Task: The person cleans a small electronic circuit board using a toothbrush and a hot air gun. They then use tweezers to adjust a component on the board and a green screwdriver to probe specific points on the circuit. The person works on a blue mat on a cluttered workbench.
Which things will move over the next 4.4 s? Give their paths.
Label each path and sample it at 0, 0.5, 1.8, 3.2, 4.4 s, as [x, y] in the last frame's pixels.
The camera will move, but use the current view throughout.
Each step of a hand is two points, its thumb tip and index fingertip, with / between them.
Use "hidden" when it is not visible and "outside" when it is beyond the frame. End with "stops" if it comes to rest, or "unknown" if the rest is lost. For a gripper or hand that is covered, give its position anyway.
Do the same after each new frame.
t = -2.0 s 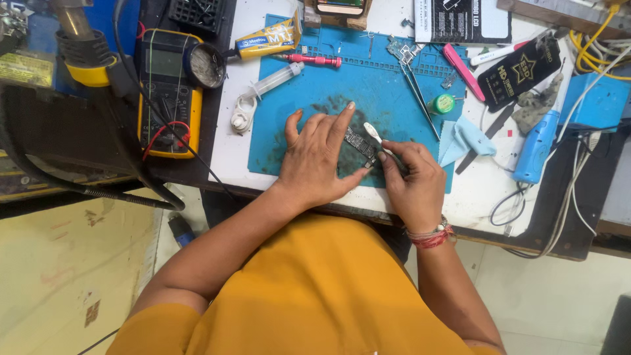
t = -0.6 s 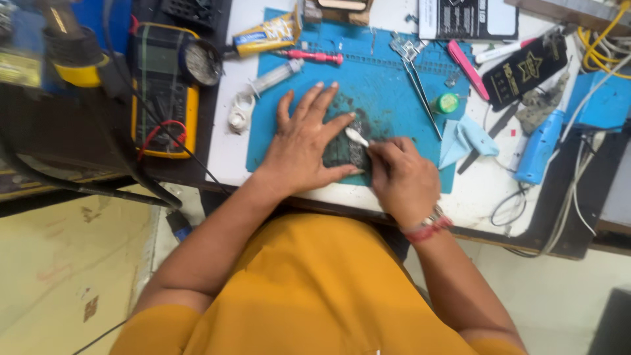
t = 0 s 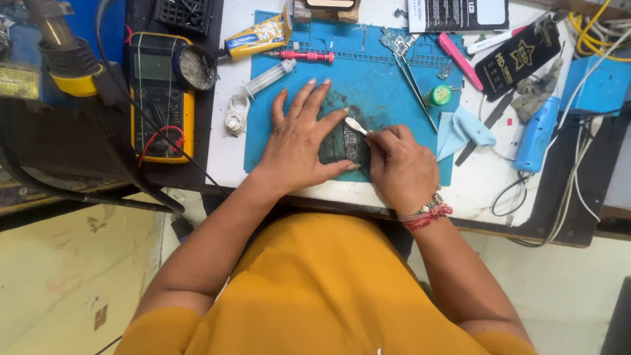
white toothbrush: [371, 136] [367, 145] [369, 140] [366, 151] [388, 145]
left hand: [350, 167]/[343, 113] [352, 168]/[346, 112] [350, 169]/[343, 113] [351, 168]/[343, 111] [341, 149]/[339, 139]
right hand: [371, 143]/[368, 137] [368, 151]/[368, 147] [371, 147]/[370, 144] [370, 158]/[372, 158] [391, 153]/[384, 146]

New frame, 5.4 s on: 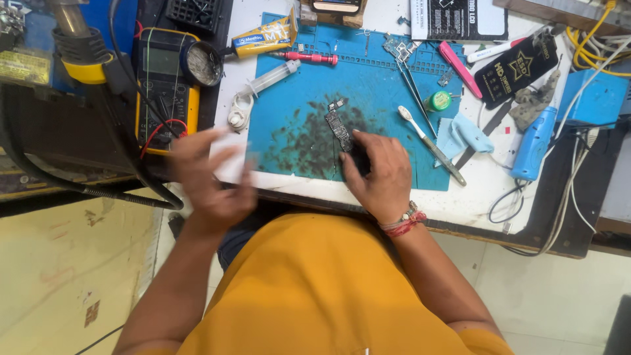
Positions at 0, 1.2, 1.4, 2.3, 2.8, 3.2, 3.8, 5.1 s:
white toothbrush: [431, 145] [431, 145] [431, 145] [431, 145] [441, 147] [441, 157] stops
small circuit board: [338, 127] [354, 114] stops
black and yellow hot air gun: [87, 71] [336, 142] [350, 134] [290, 157] [284, 166] [301, 159] [307, 160] [313, 155]
metal tweezers: [417, 100] [417, 100] [417, 100] [419, 94] [454, 135] [432, 157] [427, 173] [384, 184]
left hand: [247, 162]/[239, 147] [294, 185]/[287, 149] [319, 208]/[314, 189] [286, 147]/[260, 138] [261, 156]/[256, 163] [315, 145]/[298, 154] [280, 144]/[284, 159] [285, 139]/[290, 154]
right hand: [345, 156]/[355, 134] [331, 183]/[324, 170] [338, 158]/[322, 144] [438, 122]/[447, 122] [467, 132]/[467, 134] [411, 140]/[417, 134] [416, 156]/[425, 139] [369, 176]/[377, 165]

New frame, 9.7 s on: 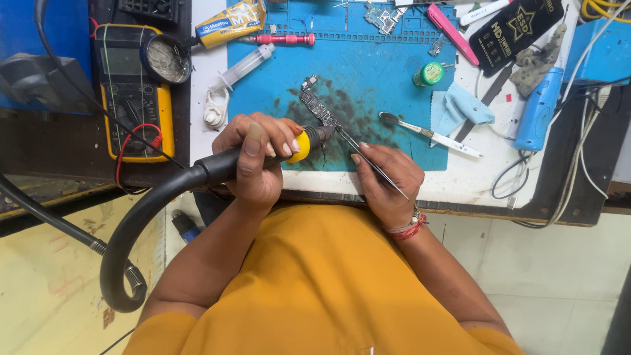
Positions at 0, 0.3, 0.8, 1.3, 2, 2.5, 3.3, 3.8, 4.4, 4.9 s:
black and yellow hot air gun: [290, 148] [290, 147] [291, 146] [291, 146] [293, 146] [291, 145] [222, 157] outside [19, 70] [34, 75]

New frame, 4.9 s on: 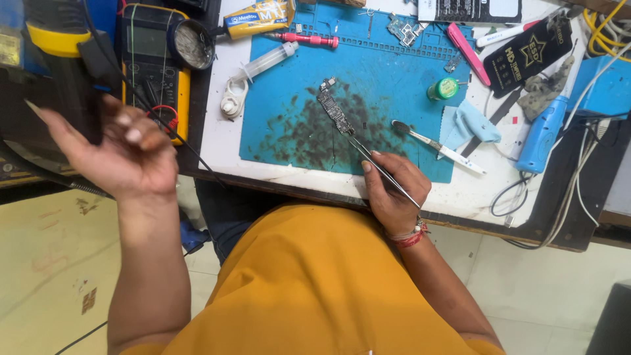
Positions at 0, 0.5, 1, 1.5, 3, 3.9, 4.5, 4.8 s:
small circuit board: [334, 108] [338, 109] [339, 121] [331, 125] [331, 125] [331, 125] [340, 120] [343, 121]
metal tweezers: [384, 172] [395, 169] [395, 162] [395, 160] [408, 150] [415, 152] [391, 160] [387, 154]
clear plastic syringe: [268, 60] [268, 60] [268, 60] [288, 71] [321, 116] [306, 88] [299, 78] [299, 78]
left hand: [50, 127]/[117, 117] [325, 144]/[337, 108] [340, 134]/[327, 115] [288, 86]/[283, 66] [314, 122]/[319, 104] [300, 99]/[304, 77] [339, 138]/[332, 113] [337, 136]/[334, 119]
right hand: [367, 164]/[376, 154] [380, 160]/[390, 150] [384, 157]/[393, 143] [384, 157]/[393, 144] [391, 146]/[393, 134] [408, 153]/[411, 139] [381, 156]/[385, 143] [376, 149]/[381, 136]

